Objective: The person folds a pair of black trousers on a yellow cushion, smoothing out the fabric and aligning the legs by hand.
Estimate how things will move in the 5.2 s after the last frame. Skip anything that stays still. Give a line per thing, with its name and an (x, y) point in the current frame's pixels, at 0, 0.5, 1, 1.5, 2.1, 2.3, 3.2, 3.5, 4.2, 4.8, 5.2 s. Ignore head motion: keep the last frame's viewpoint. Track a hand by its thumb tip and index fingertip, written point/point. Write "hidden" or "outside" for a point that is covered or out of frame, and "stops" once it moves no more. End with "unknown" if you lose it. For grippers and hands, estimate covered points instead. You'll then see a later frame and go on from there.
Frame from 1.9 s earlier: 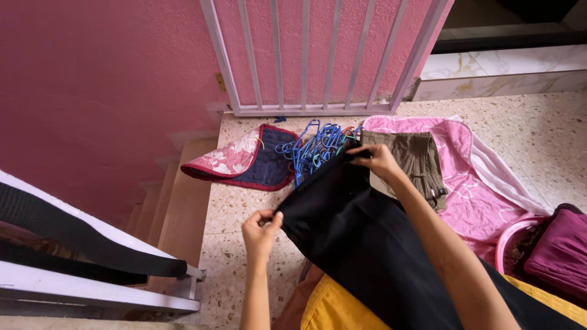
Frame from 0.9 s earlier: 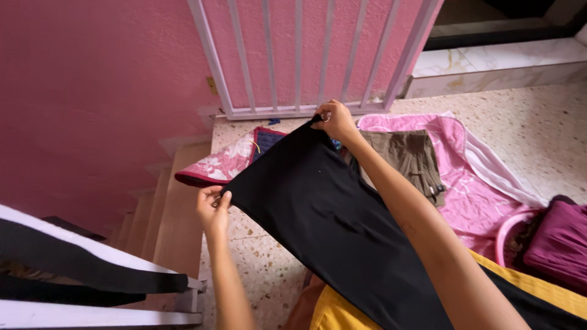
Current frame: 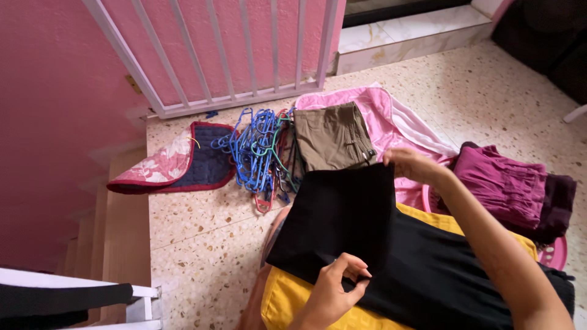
black trousers: (404, 257) (409, 265) (417, 266) (413, 258) (398, 260) (392, 251) (397, 245) (404, 259) (416, 262) stops
left hand: (368, 280)/(363, 267) (376, 300)/(380, 292) (389, 309)/(393, 304) (383, 300)/(385, 294) (286, 247)/(282, 234) (281, 265)/(285, 243) (311, 229)/(298, 216) (346, 272)/(337, 225) (390, 316)/(390, 300) (379, 296)/(384, 286) (379, 288)/(385, 280)
right hand: (388, 158)/(386, 162) (389, 196)/(390, 189) (399, 205)/(400, 198) (400, 202)/(393, 192) (313, 175)/(318, 170) (315, 172)/(324, 172) (310, 223)/(302, 204) (362, 196)/(362, 181) (387, 198)/(390, 198) (391, 204)/(394, 200) (392, 205)/(393, 199)

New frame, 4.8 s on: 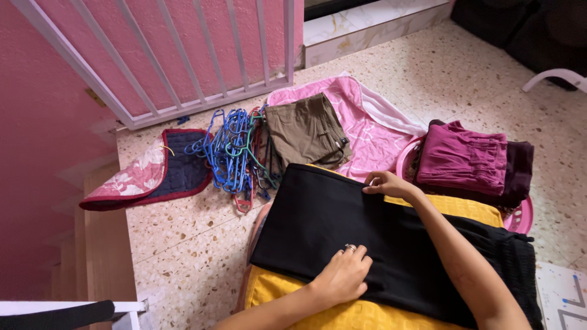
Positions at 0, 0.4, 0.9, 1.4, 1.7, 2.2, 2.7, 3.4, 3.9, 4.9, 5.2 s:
black trousers: (390, 243) (392, 245) (388, 243) (390, 242) (380, 245) (375, 254) (371, 248) (359, 247) (354, 249) (360, 247) (379, 251)
left hand: (358, 280)/(362, 269) (356, 272)/(361, 263) (363, 302)/(364, 276) (274, 217)/(269, 214) (267, 211)/(273, 204) (298, 221)/(292, 205) outside/(511, 297) (445, 301)/(438, 284) (451, 305)/(445, 287) (464, 287)/(455, 273) (496, 300)/(487, 285)
right hand: (365, 192)/(368, 187) (367, 192)/(367, 186) (368, 198)/(362, 188) (308, 204)/(304, 187) (278, 218)/(281, 191) (340, 235)/(333, 213) (478, 231)/(475, 227) (478, 208)/(469, 189) (375, 247)/(358, 231) (480, 244)/(461, 229) (517, 256)/(494, 237)

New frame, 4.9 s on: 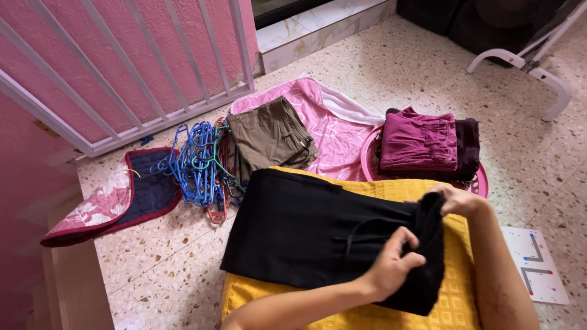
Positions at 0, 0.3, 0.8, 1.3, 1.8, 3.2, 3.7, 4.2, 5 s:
black trousers: (330, 238) (348, 239) (324, 235) (317, 234) (313, 233) (318, 235) stops
left hand: (423, 259)/(414, 247) (451, 265)/(442, 254) (305, 219)/(302, 213) (273, 222)/(260, 212) (280, 227)/(274, 218) (294, 185)/(289, 176) (299, 194)/(293, 186) (294, 186)/(290, 183) (293, 220)/(283, 188)
right hand: (439, 218)/(422, 207) (471, 224)/(450, 209) (351, 180)/(348, 163) (305, 188)/(298, 178) (310, 190)/(294, 175) (312, 187)/(304, 180) (311, 188)/(308, 186) (302, 173)/(300, 172) (297, 185)/(293, 179)

